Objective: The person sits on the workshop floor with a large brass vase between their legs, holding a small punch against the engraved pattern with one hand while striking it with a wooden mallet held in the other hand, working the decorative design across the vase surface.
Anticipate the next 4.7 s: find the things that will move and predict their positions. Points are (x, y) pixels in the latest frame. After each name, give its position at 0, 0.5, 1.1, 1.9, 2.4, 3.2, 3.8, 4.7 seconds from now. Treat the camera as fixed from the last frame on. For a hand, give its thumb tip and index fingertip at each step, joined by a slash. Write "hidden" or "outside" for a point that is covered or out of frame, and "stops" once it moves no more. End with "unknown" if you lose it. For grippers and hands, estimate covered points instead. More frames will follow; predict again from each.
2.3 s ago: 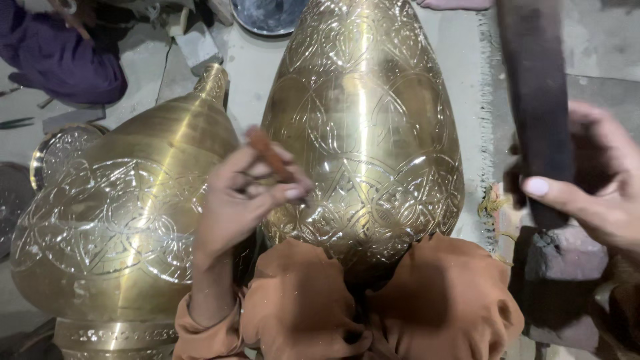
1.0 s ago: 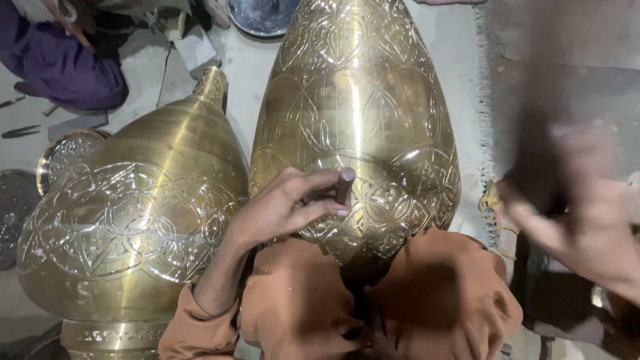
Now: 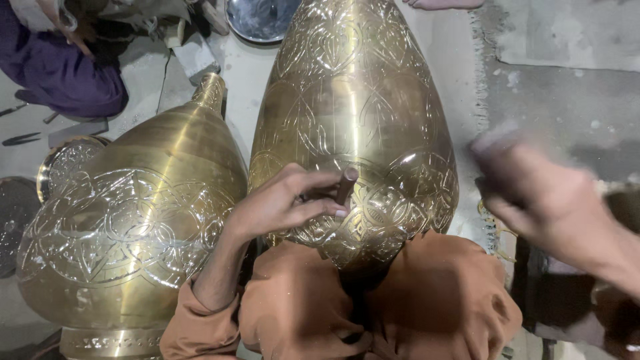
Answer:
small rust-brown metal punch: (346, 189) (348, 186) (354, 186) (336, 166) (335, 177) (337, 171) (345, 165) (359, 154)
long flat dark wooden mallet: (497, 155) (529, 109) (420, 145) (458, 101) (426, 122) (490, 81) (471, 87) (561, 20)
left hand: (339, 212)/(351, 191) (339, 207)/(356, 179) (347, 206)/(361, 186) (341, 190)/(349, 172) (340, 201)/(346, 183) (341, 192)/(349, 176) (347, 187)/(357, 164) (357, 173)/(375, 141)
right hand: (494, 205)/(495, 165) (520, 174)/(579, 104) (498, 199)/(494, 144) (524, 167)/(535, 106) (504, 163)/(495, 99) (491, 133)/(528, 46) (501, 131)/(528, 35) (514, 115)/(554, 48)

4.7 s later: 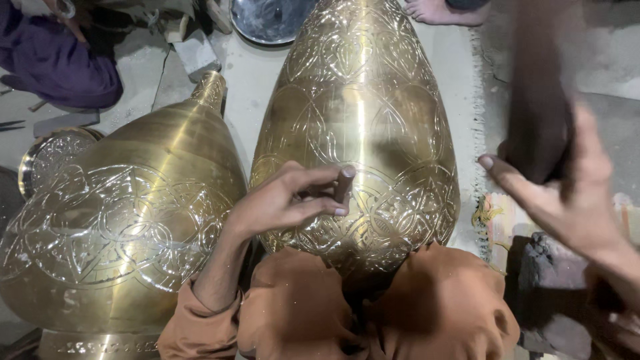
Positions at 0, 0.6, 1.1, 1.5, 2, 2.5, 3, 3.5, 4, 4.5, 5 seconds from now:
small rust-brown metal punch: (343, 187) (348, 186) (348, 179) (347, 177) (348, 176) (351, 175) (346, 173) (342, 173) (345, 172) (204, 203) (244, 266)
long flat dark wooden mallet: (542, 80) (524, 84) (459, 109) (446, 83) (415, 138) (472, 82) (417, 134) (447, 77) (419, 134) (550, 133) (550, 185)
left hand: (340, 207)/(359, 175) (339, 212)/(356, 179) (344, 203)/(362, 170) (342, 203)/(362, 168) (343, 201)/(357, 180) (347, 197)/(363, 182) (343, 195)/(357, 178) (337, 195)/(354, 167) (341, 193)/(358, 168) (257, 220)/(232, 184) (263, 279)/(263, 268)
right hand: (494, 163)/(534, 105) (493, 177)/(517, 114) (480, 189)/(482, 126) (478, 187)/(490, 108) (485, 181)/(487, 119) (497, 183)/(512, 102) (491, 176)/(488, 121) (485, 179)/(494, 101) (499, 179)/(494, 120) (529, 220)/(549, 195) (508, 253)/(519, 240)

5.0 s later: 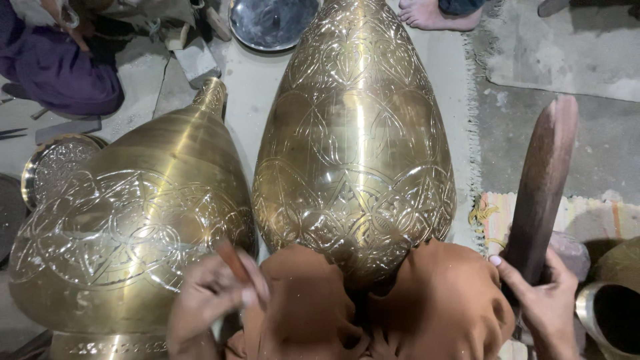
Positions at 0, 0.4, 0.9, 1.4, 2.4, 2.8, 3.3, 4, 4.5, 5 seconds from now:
small rust-brown metal punch: (240, 272) (244, 176) (320, 157) (325, 157) (327, 154) (324, 151) (325, 151) (330, 155) (332, 157) (335, 158)
long flat dark wooden mallet: (540, 195) (588, 150) (530, 111) (434, 102) (372, 109) (393, 67) (372, 104) (483, 39) (464, 41) (389, 110)
left hand: (258, 285)/(258, 274) (261, 186)/(256, 161) (333, 176)/(329, 130) (336, 173)/(332, 144) (337, 172)/(336, 152) (336, 174)/(338, 143) (334, 177)/(340, 139) (335, 178)/(345, 143) (337, 181)/(347, 149) (336, 184)/(347, 150)
right hand: (499, 261)/(510, 249) (534, 245)/(550, 228) (525, 202)/(537, 150) (520, 129)/(503, 66) (475, 116)/(422, 68) (446, 100)/(436, 9) (458, 117)/(430, 61) (448, 95)/(465, 33) (456, 116)/(482, 26) (475, 140)/(459, 81)

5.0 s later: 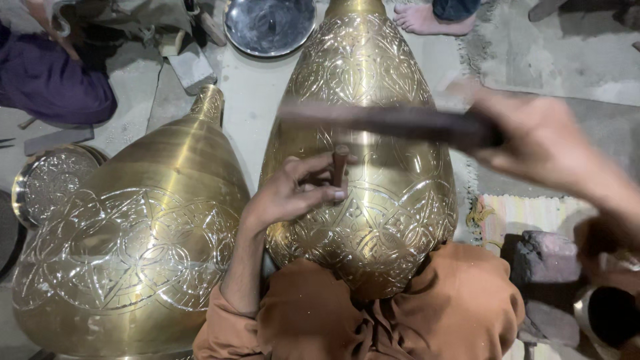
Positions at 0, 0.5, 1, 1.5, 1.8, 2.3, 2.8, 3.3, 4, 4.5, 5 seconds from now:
small rust-brown metal punch: (339, 169) (339, 173) (338, 174) (337, 175) (335, 174) (333, 179) (334, 181) (336, 183) (338, 187) (336, 195) (333, 195)
long flat dark wooden mallet: (390, 121) (492, 76) (467, 81) (390, 120) (476, 73) (464, 78) (395, 138) (389, 129) (485, 89) (400, 142) (395, 151)
left hand: (340, 194)/(351, 161) (340, 196)/(346, 179) (342, 197)/(346, 177) (341, 198)/(347, 179) (341, 196)/(347, 178) (338, 200)/(345, 174) (341, 203)/(348, 179) (341, 207)/(349, 181) (344, 211)/(347, 190) (343, 217)/(343, 207) (342, 215)/(343, 199)
right hand: (473, 151)/(458, 95) (451, 126)/(464, 73) (454, 146)/(449, 95) (449, 142)/(444, 94) (451, 136)/(465, 76) (454, 150)/(465, 102) (454, 159)/(431, 122) (462, 161)/(451, 108) (467, 141)/(476, 84) (468, 155)/(456, 102) (479, 167)/(455, 128)

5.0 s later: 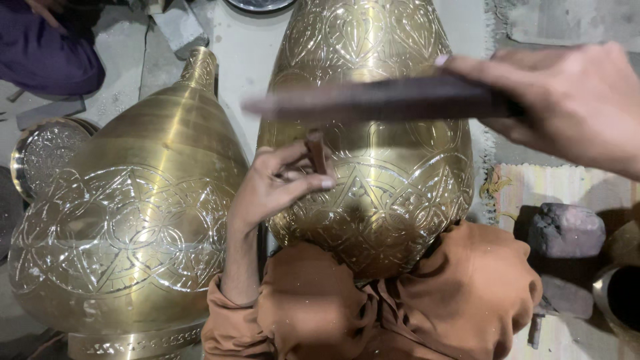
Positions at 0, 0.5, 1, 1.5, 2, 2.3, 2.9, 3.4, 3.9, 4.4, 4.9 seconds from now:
small rust-brown metal punch: (318, 156) (315, 154) (315, 159) (313, 154) (312, 153) (310, 153) (311, 155) (317, 176) (329, 170) stops
long flat dark wooden mallet: (388, 102) (381, 98) (367, 105) (512, 24) (431, 16) (367, 89) (362, 105) (530, 69) (434, 123) (503, 91) (596, 47)
left hand: (328, 177)/(330, 160) (326, 177)/(329, 158) (323, 178)/(327, 156) (322, 179)/(326, 160) (322, 178)/(327, 157) (320, 179)/(324, 153) (323, 178)/(328, 154) (329, 194)/(330, 172) (331, 190)/(339, 170) (330, 191)/(337, 174) (325, 191)/(333, 169)
right hand: (484, 118)/(458, 70) (474, 103)/(451, 58) (474, 104)/(441, 64) (465, 67)/(474, 31) (468, 91)/(478, 11) (459, 85)/(440, 41) (459, 115)/(435, 64) (506, 175)/(528, 119) (524, 158)/(513, 93) (484, 163)/(509, 85) (497, 118)/(512, 88)

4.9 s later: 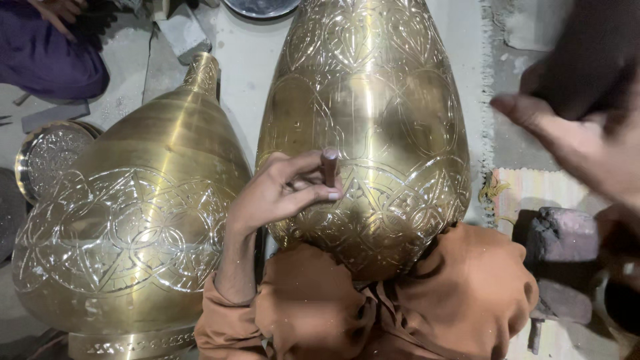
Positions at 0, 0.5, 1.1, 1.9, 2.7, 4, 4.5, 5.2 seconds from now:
small rust-brown metal punch: (330, 171) (329, 170) (330, 170) (303, 123) (337, 113) (346, 110) (349, 112) (353, 111)
long flat dark wooden mallet: (590, 55) (462, 104) (433, 81) (535, 47) outside outside (420, 42) outside
left hand: (329, 192)/(337, 170) (328, 190)/(334, 179) (330, 188)/(335, 181) (318, 144)/(315, 122) (352, 134)/(348, 99) (355, 140)/(358, 110) (356, 143)/(359, 117) (357, 141)/(356, 126)
right hand: (496, 122)/(511, 93) (457, 148)/(481, 57) (449, 151)/(456, 70) (508, 155)/(516, 93) (504, 50)/outside (491, 66)/outside (510, 81)/(524, 37) (517, 67)/outside

